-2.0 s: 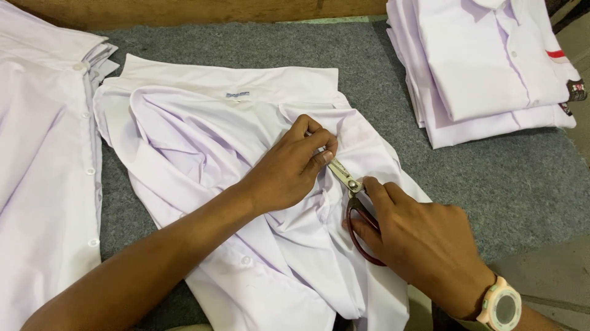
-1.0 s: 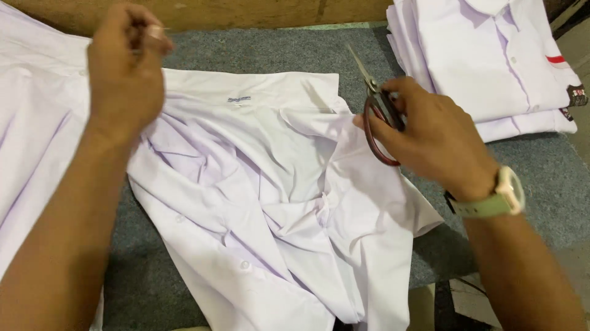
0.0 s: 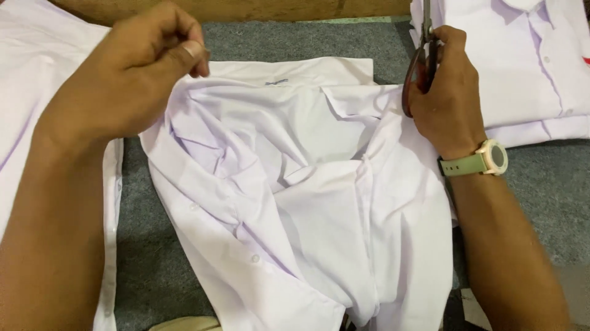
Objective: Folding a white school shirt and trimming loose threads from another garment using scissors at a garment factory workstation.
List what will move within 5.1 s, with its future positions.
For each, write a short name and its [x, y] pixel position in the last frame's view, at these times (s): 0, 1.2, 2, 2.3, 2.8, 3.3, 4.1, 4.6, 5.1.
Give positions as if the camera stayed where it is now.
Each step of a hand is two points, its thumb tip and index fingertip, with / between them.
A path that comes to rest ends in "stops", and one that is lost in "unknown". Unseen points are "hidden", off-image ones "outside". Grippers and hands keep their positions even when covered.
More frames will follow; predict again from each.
red-handled scissors: [425, 46] [410, 64] [424, 28] [445, 16] [406, 72] [389, 95] [417, 128] [411, 135] [419, 137]
unbuttoned white school shirt: [304, 193] [309, 195] [318, 161] [324, 154] [318, 162] stops
left hand: [191, 48]/[196, 62] [245, 32]/[258, 18] [164, 9]/outside [281, 80]/[284, 36] [349, 140]/[346, 128] [363, 130]/[361, 120] [352, 111]/[356, 120] stops
right hand: [421, 77]/[433, 35] [410, 94]/[421, 57] [422, 61]/[431, 21] [427, 39]/[454, 2] [382, 90]/[404, 73] [387, 126]/[399, 93] [434, 148]/[426, 134] [425, 155]/[421, 132] [435, 158]/[434, 136]

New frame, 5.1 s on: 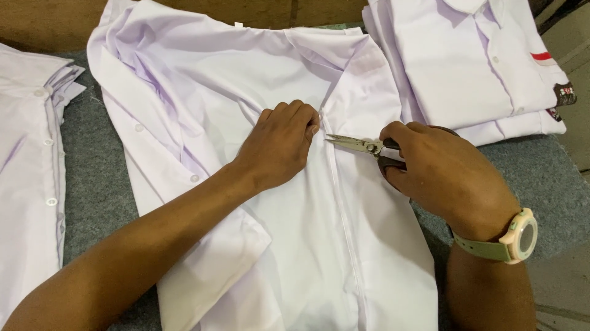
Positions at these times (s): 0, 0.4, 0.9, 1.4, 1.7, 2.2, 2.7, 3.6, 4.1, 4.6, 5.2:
red-handled scissors: [376, 148] [376, 144] [373, 108] [363, 108] [362, 104] [349, 106] [347, 110] [345, 110] [345, 112] [345, 113] [360, 105]
left hand: [304, 127]/[310, 135] [292, 111]/[294, 122] [122, 67]/[125, 88] [29, 75]/[43, 81] [99, 99]/[100, 71] [167, 206]/[185, 209] [75, 133]/[101, 127] [170, 205]/[179, 208] [129, 184]/[136, 189] [21, 114]/[26, 123] [111, 127]/[132, 135]
right hand: [392, 168]/[391, 146] [392, 165]/[389, 139] [367, 133]/[384, 104] [360, 133]/[376, 103] [358, 132]/[373, 101] [344, 138]/[359, 98] [342, 138]/[359, 102] [342, 139]/[357, 104] [343, 140]/[354, 105] [342, 140]/[356, 103] [341, 135]/[377, 97]

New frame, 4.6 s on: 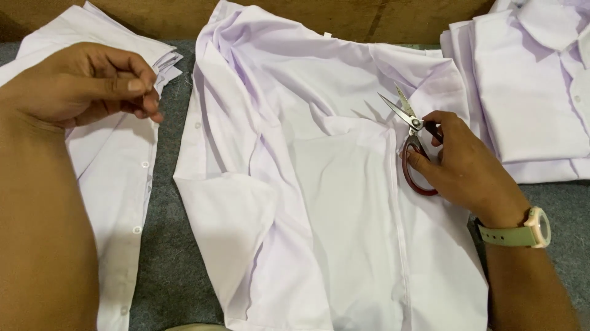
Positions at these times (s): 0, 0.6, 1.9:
red-handled scissors: [417, 128] [431, 123] [511, 88]
unbuttoned white school shirt: [336, 184] [335, 185] [341, 171]
left hand: [148, 86]/[148, 94] [206, 108]/[219, 118] [198, 51]/[188, 55]
right hand: [411, 153]/[428, 120] [407, 148]/[450, 117] [496, 113]/[520, 81]

